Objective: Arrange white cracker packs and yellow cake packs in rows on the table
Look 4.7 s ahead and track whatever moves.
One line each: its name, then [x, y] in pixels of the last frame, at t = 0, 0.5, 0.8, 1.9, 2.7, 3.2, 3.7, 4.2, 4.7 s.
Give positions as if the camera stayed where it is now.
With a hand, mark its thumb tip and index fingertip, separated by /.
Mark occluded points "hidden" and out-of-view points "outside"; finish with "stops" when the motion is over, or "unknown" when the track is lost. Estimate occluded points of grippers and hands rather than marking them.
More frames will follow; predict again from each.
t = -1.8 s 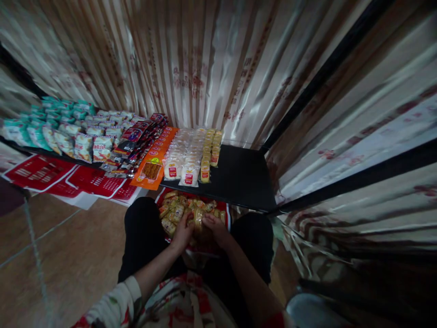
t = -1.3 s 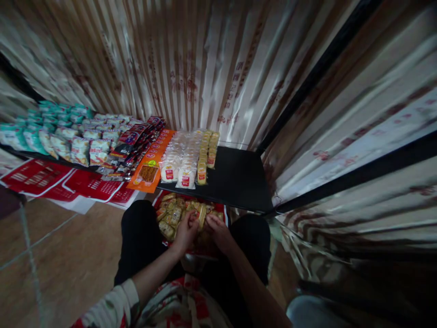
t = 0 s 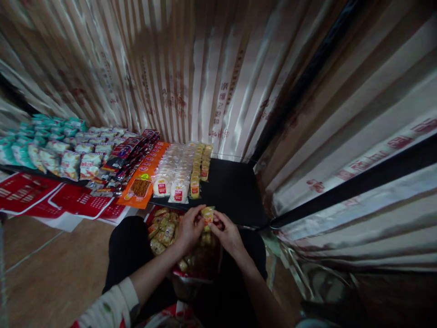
yellow cake pack: [208, 216] [213, 189] [209, 180] [206, 178] stops
yellow cake pack: hidden hidden hidden hidden hidden hidden [204, 239] [202, 223] [212, 200]
left hand: [202, 219]/[205, 207] [211, 205]/[210, 193] [211, 195]/[209, 186] [211, 190]/[208, 182] [198, 239]/[202, 240] unknown
right hand: [210, 224]/[210, 213] [211, 193]/[213, 190] [208, 184]/[210, 181] [208, 183]/[210, 174] [203, 230]/[199, 230] [204, 257]/[199, 252] [207, 233]/[203, 224] [207, 225]/[205, 219] [213, 203]/[213, 197]

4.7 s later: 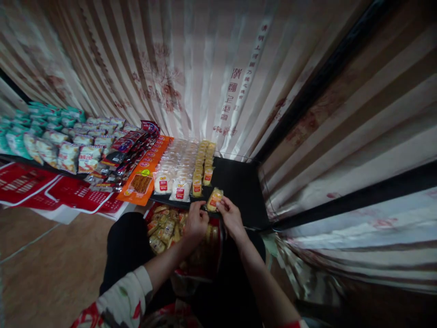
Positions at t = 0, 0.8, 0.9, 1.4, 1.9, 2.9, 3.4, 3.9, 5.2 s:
yellow cake pack: [215, 200] [208, 182] stops
yellow cake pack: hidden hidden hidden hidden hidden [178, 245] [191, 229] [206, 210] [212, 196]
left hand: [204, 213]/[206, 204] [210, 203]/[210, 190] [210, 201]/[208, 188] [211, 198]/[207, 188] [205, 211]/[209, 201] unknown
right hand: [216, 202]/[215, 196] [210, 185]/[212, 177] [210, 185]/[210, 178] [209, 186]/[209, 180] [212, 194]/[213, 187] [179, 251]/[181, 254] unknown

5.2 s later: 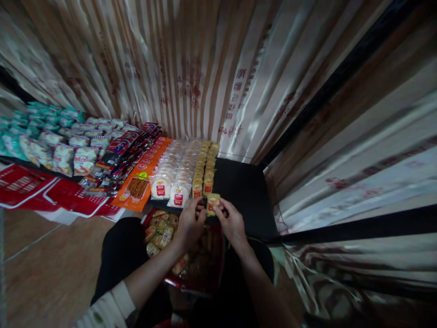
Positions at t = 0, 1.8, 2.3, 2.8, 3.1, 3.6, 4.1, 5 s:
yellow cake pack: [213, 203] [207, 193] stops
yellow cake pack: hidden hidden hidden hidden [181, 240] [199, 230] [213, 213] [205, 196]
right hand: [214, 207]/[215, 200] [190, 231]/[188, 228] [172, 248]/[176, 236] [182, 240]/[181, 238] [191, 245]/[186, 239] [205, 233]/[204, 224] [217, 213]/[218, 203] [210, 203]/[210, 191]

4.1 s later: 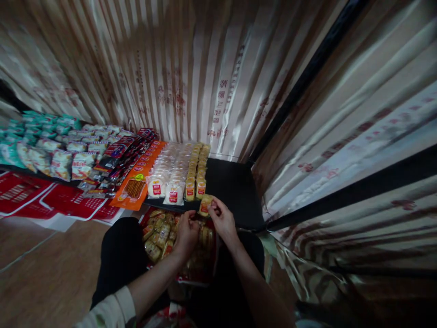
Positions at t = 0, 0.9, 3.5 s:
yellow cake pack: [206, 206] [198, 192] [199, 196]
left hand: [195, 222]/[195, 213] [196, 211]/[199, 202] [200, 220]/[194, 220]
right hand: [209, 206]/[209, 198] [202, 198]/[203, 188] [213, 222]/[213, 214]

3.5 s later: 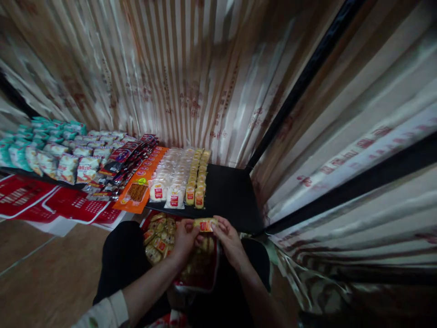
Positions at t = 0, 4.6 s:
yellow cake pack: [204, 225] [212, 160]
right hand: [213, 224]/[213, 217] [190, 243]/[188, 239]

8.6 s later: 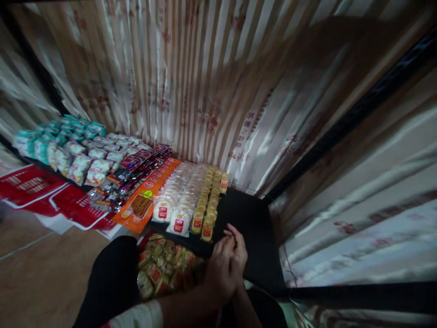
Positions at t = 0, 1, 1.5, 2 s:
left hand: [235, 257]/[235, 239] [172, 298]/[177, 286] [175, 317]/[180, 290] [173, 317]/[179, 295]

